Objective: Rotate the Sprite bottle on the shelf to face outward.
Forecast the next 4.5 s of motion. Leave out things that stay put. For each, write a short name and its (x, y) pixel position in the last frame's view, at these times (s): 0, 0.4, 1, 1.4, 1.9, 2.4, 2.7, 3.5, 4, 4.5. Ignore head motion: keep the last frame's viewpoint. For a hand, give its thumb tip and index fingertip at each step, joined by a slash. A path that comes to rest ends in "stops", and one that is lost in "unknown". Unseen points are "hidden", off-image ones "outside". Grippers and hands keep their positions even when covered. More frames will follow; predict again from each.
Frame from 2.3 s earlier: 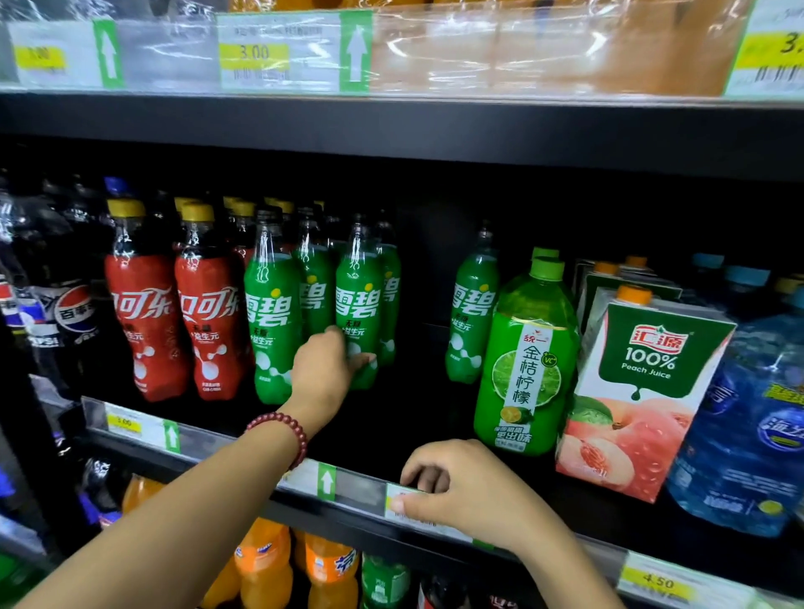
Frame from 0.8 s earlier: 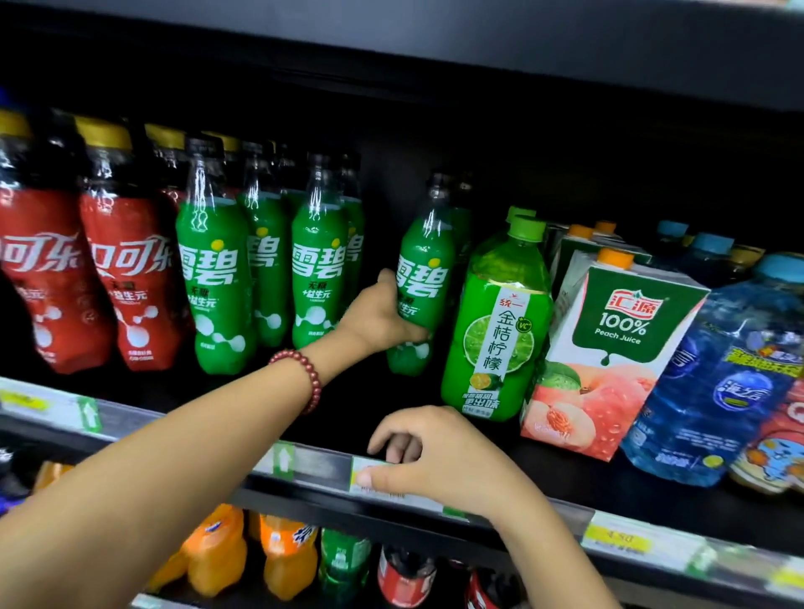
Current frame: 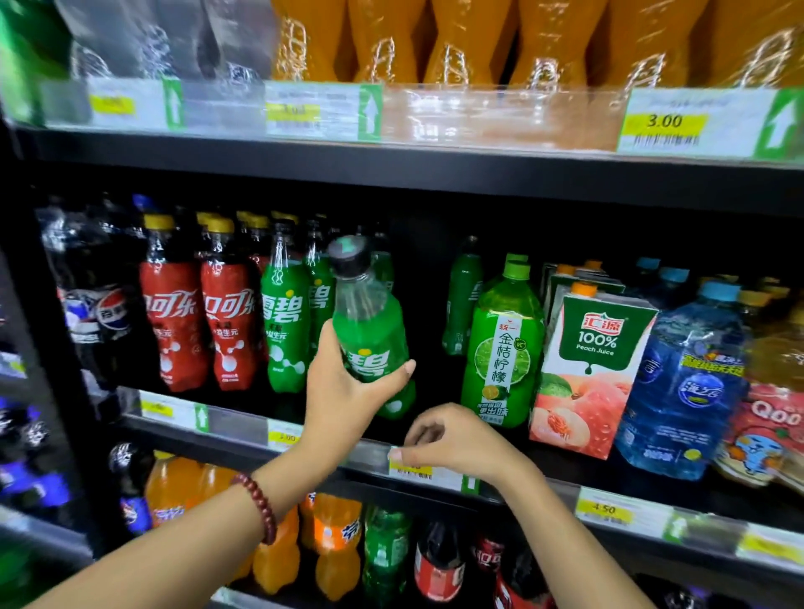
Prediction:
green Sprite bottle: (372, 337) (362, 375) (355, 422) (356, 400) (395, 379) (324, 296) (324, 325) (333, 330) (340, 317) (351, 309)
left hand: (412, 366)/(372, 325) (376, 370)/(365, 329) (374, 355)/(367, 320) (411, 381)/(367, 329) (446, 432)/(408, 352) (361, 351)/(330, 301) (354, 362)/(330, 325) (348, 382)/(305, 372) (351, 365)/(321, 372) (362, 355)/(338, 363)
right hand: (385, 458)/(404, 455) (430, 419)/(374, 418) (375, 515)/(350, 442) (315, 527)/(400, 443) (352, 496)/(386, 412) (397, 442)/(401, 405) (399, 459)/(389, 445) (406, 455)/(387, 456) (406, 457)/(398, 459) (404, 458)/(399, 461)

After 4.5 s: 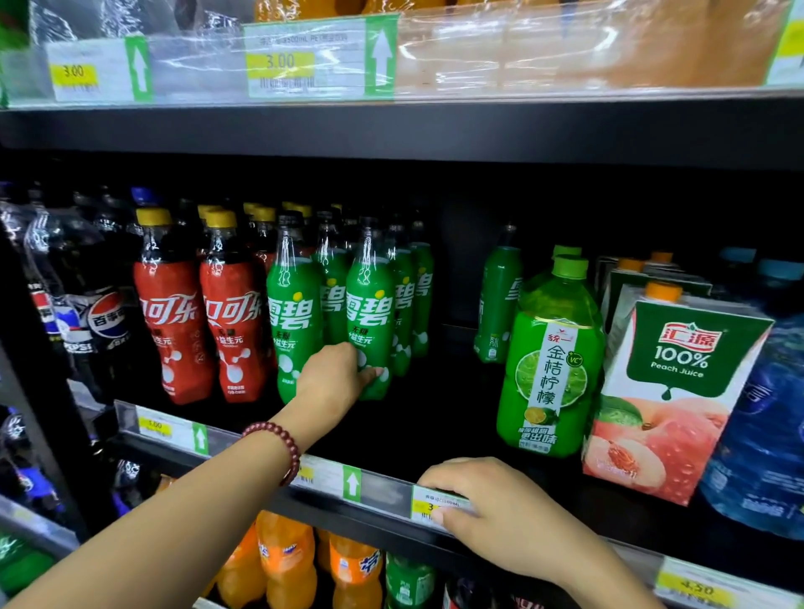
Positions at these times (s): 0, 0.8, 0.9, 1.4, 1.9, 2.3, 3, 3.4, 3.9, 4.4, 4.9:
green Sprite bottle: (369, 314) (379, 300) stops
green Sprite bottle: (499, 298) (499, 298) (499, 298) (500, 285) (487, 307) (433, 338) (368, 352) (352, 376) (332, 396) (431, 379) (354, 306)
left hand: (383, 365)/(355, 375) (412, 350)/(380, 357) (435, 344)/(406, 350) (500, 323)/(481, 299) (496, 343)/(491, 313) (469, 365)/(426, 322) (417, 372)/(423, 287) (413, 372)/(415, 324) (428, 374)/(382, 330) (478, 480)/(382, 323) (389, 357)/(344, 294)
right hand: (431, 500)/(425, 503) (434, 502)/(409, 498) (427, 503)/(407, 499) (416, 500)/(402, 491) (418, 503)/(405, 493) (418, 506)/(406, 496) outside/(362, 457) (336, 574)/(395, 455) outside/(400, 425) (330, 560)/(392, 397) (416, 450)/(423, 412)

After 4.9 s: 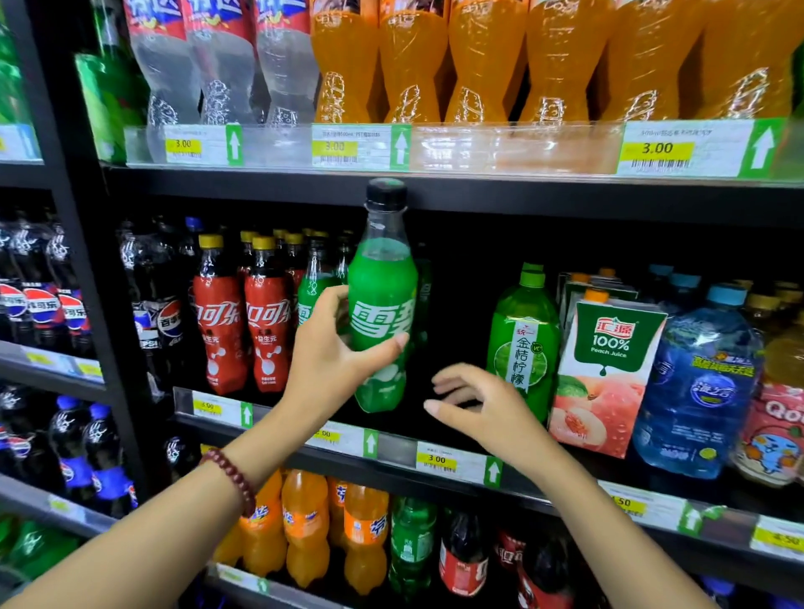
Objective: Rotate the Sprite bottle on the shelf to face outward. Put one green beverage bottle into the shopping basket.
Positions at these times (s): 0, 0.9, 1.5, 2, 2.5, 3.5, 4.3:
green Sprite bottle: (382, 301) (363, 336) (363, 326) stops
green kumquat lemon drink bottle: (524, 352) (524, 352) (524, 352) (524, 352) (524, 352) (516, 351) (494, 354)
left hand: (403, 338)/(372, 295) (387, 372)/(347, 351) (370, 370)/(345, 385) (369, 366)/(345, 386) (368, 368)/(342, 380) (535, 369)/(497, 339) (516, 397)/(464, 344)
right hand: (421, 405)/(426, 380) (454, 462)/(431, 451) (452, 457)/(432, 446) (450, 455)/(432, 444) (451, 457)/(431, 446) (527, 475)/(532, 473) (529, 474)/(535, 474)

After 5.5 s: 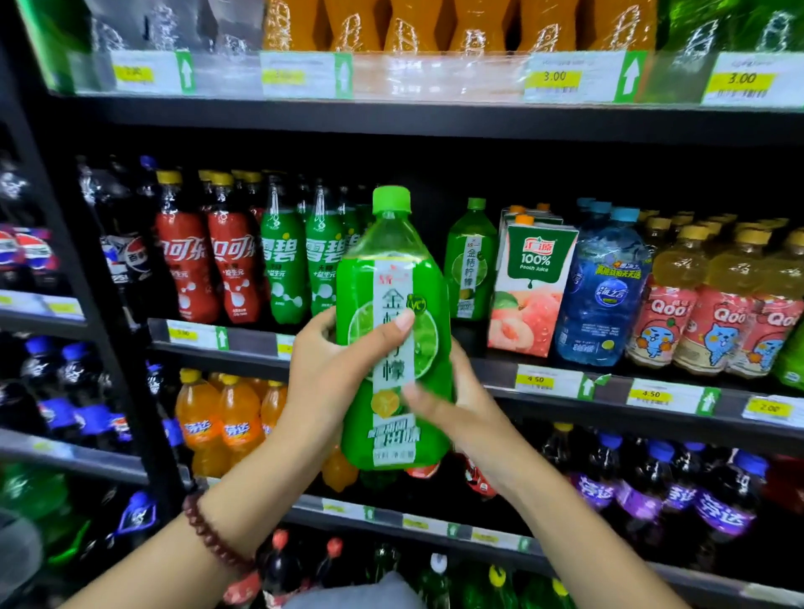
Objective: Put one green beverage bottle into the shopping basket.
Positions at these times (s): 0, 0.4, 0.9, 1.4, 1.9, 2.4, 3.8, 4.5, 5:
green kumquat lemon drink bottle: (393, 337) (277, 328) outside outside outside outside outside outside outside
left hand: (418, 328)/(402, 314) (178, 288)/(193, 297) outside unknown
right hand: (392, 393)/(407, 321) (273, 407)/(284, 343) outside outside outside outside outside outside outside

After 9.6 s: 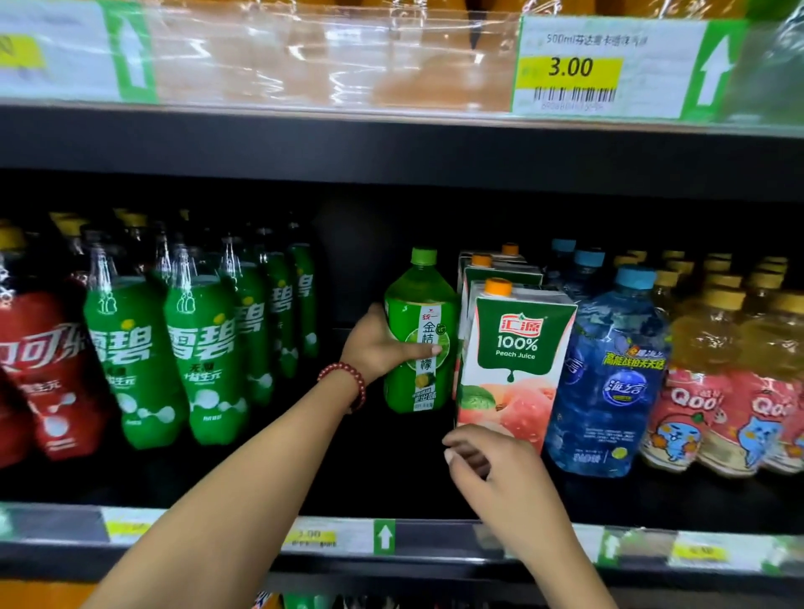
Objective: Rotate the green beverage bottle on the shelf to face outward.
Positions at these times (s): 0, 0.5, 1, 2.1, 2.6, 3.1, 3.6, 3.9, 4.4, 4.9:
green kumquat lemon drink bottle: (421, 334) (357, 383) (303, 577) outside (249, 599) (263, 383) (297, 382) (304, 373) (305, 366) (286, 358)
left hand: (436, 357)/(401, 322) (398, 427)/(328, 347) (322, 596)/(324, 473) outside/(267, 466) (247, 491)/(281, 419) (291, 363)/(263, 314) (319, 350)/(292, 335) (330, 429)/(269, 395) (338, 417)/(264, 385) (324, 397)/(244, 385)
right hand: (448, 451)/(435, 440) (450, 448)/(438, 443) outside/(349, 505) outside/(435, 538) outside/(332, 533) (358, 502)/(373, 425) (370, 533)/(387, 539) (371, 533)/(387, 539) (370, 535)/(386, 541) (372, 534)/(385, 531)

